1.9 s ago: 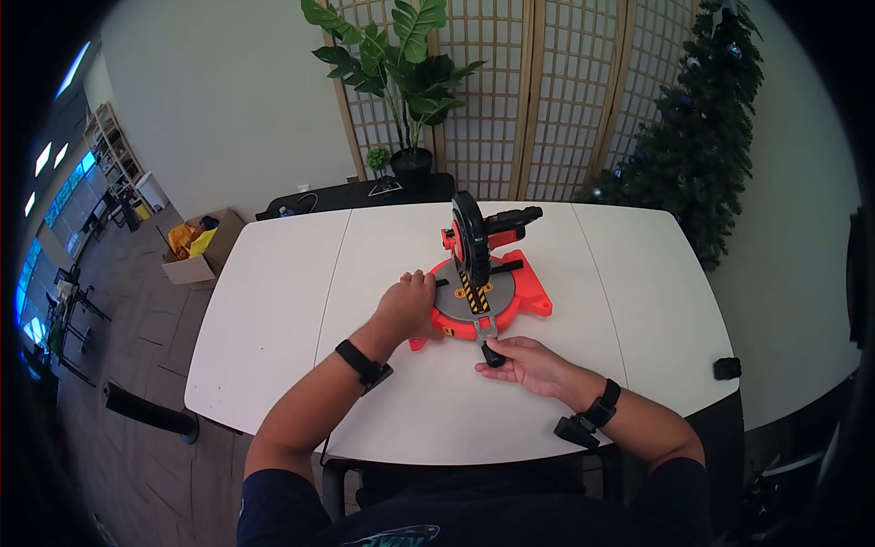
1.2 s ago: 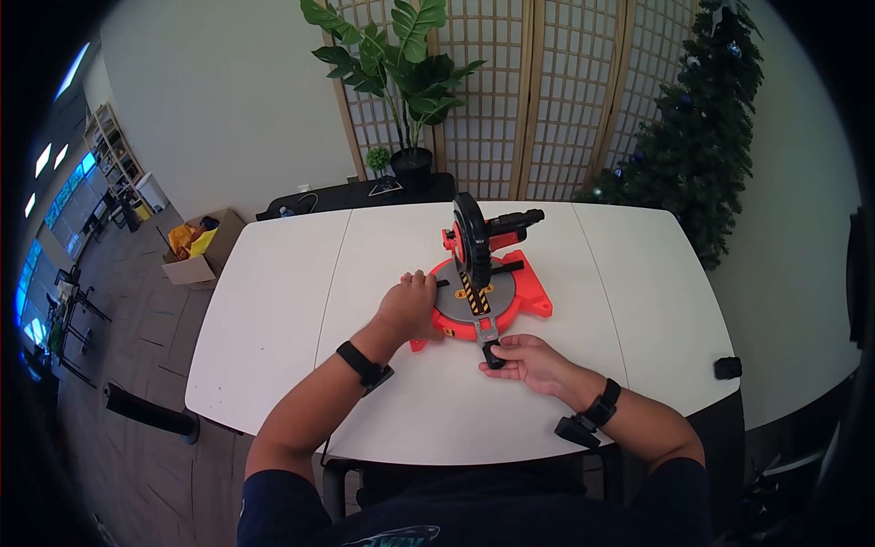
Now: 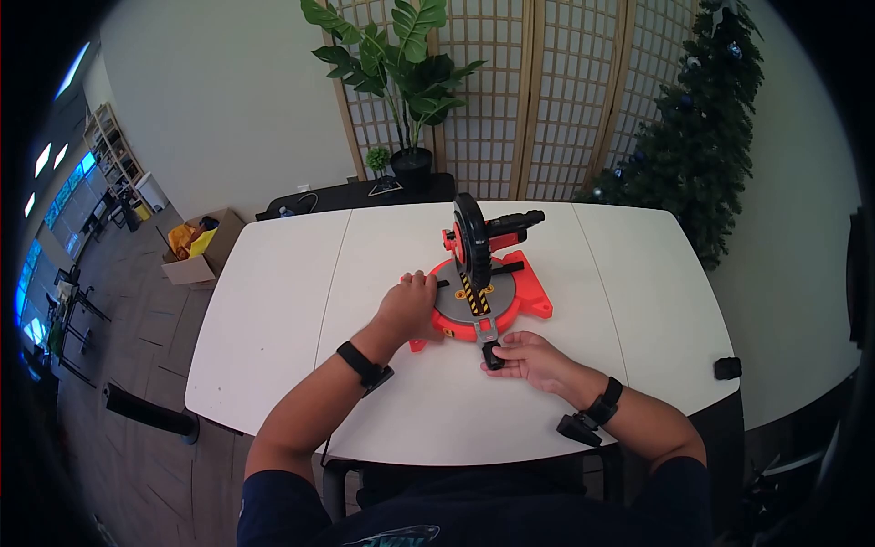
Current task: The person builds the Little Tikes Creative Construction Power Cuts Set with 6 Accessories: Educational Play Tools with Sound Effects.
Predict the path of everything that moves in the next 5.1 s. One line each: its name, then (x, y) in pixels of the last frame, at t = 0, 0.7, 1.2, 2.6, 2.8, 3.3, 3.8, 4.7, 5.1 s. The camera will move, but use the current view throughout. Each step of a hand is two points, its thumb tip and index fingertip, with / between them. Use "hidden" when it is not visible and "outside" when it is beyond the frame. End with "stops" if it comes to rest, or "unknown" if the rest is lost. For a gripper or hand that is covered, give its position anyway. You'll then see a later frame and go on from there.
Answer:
orange and black toy miter saw: (477, 279) (478, 279) (479, 279) (479, 284) (479, 287) (478, 292) (478, 293) (478, 303) (477, 311)
black toy saw knob: (494, 356) (495, 356) (495, 356) (492, 360) (494, 361) (491, 366) (491, 367) (483, 382) (480, 393)
left hand: (436, 334)/(424, 281) (439, 337)/(425, 281) (438, 338)/(426, 281) (435, 340)/(426, 282) (435, 340)/(426, 283) (432, 341)/(427, 288) (430, 348)/(426, 279) (427, 348)/(426, 285) (426, 355)/(426, 292)
right hand: (494, 344)/(500, 338) (494, 349)/(504, 339) (489, 353)/(501, 337) (514, 329)/(526, 312) (523, 320)/(532, 292) (527, 323)/(525, 277) (528, 319)/(519, 268) (529, 338)/(503, 283) (528, 345)/(508, 285)

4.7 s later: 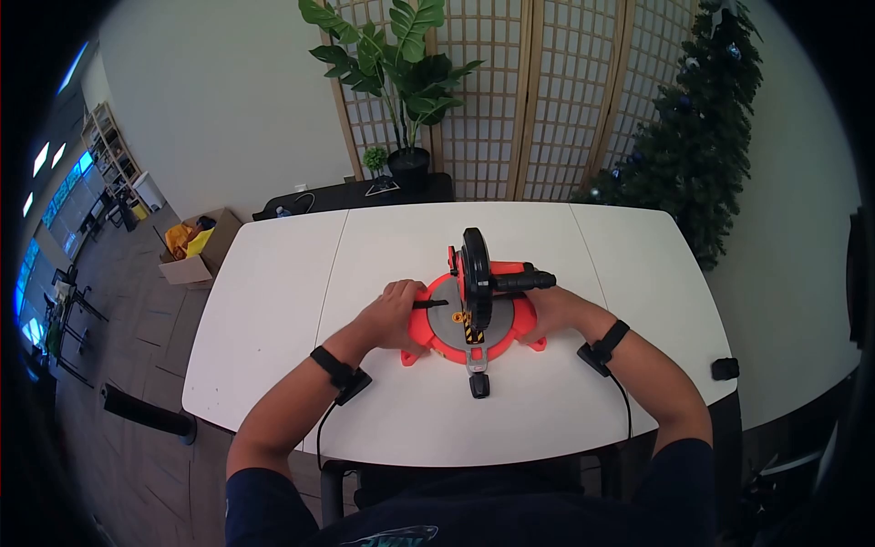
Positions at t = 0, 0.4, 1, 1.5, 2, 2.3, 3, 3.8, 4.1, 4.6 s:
black handheld device: (725, 368) (725, 368) (725, 368) (725, 368) (725, 368) (725, 368) (721, 368) (719, 337) (700, 315) (636, 282)
left hand: (423, 350)/(422, 288) (423, 358)/(422, 294) (407, 343)/(400, 287) (338, 336)/(333, 295) (278, 366)/(267, 331) (253, 381)/(236, 348) (238, 382)/(215, 350) (239, 372)/(228, 352) (245, 344)/(238, 349) (295, 307)/(271, 303)
right hand: (525, 341)/(500, 286) (525, 348)/(505, 287) (538, 337)/(537, 296) (603, 319)/(609, 314) (685, 324)/(684, 317) (727, 358)/(716, 336) (726, 380)/(725, 352) (713, 345)/(723, 319) (688, 319)/(699, 288) (633, 310)/(634, 249)

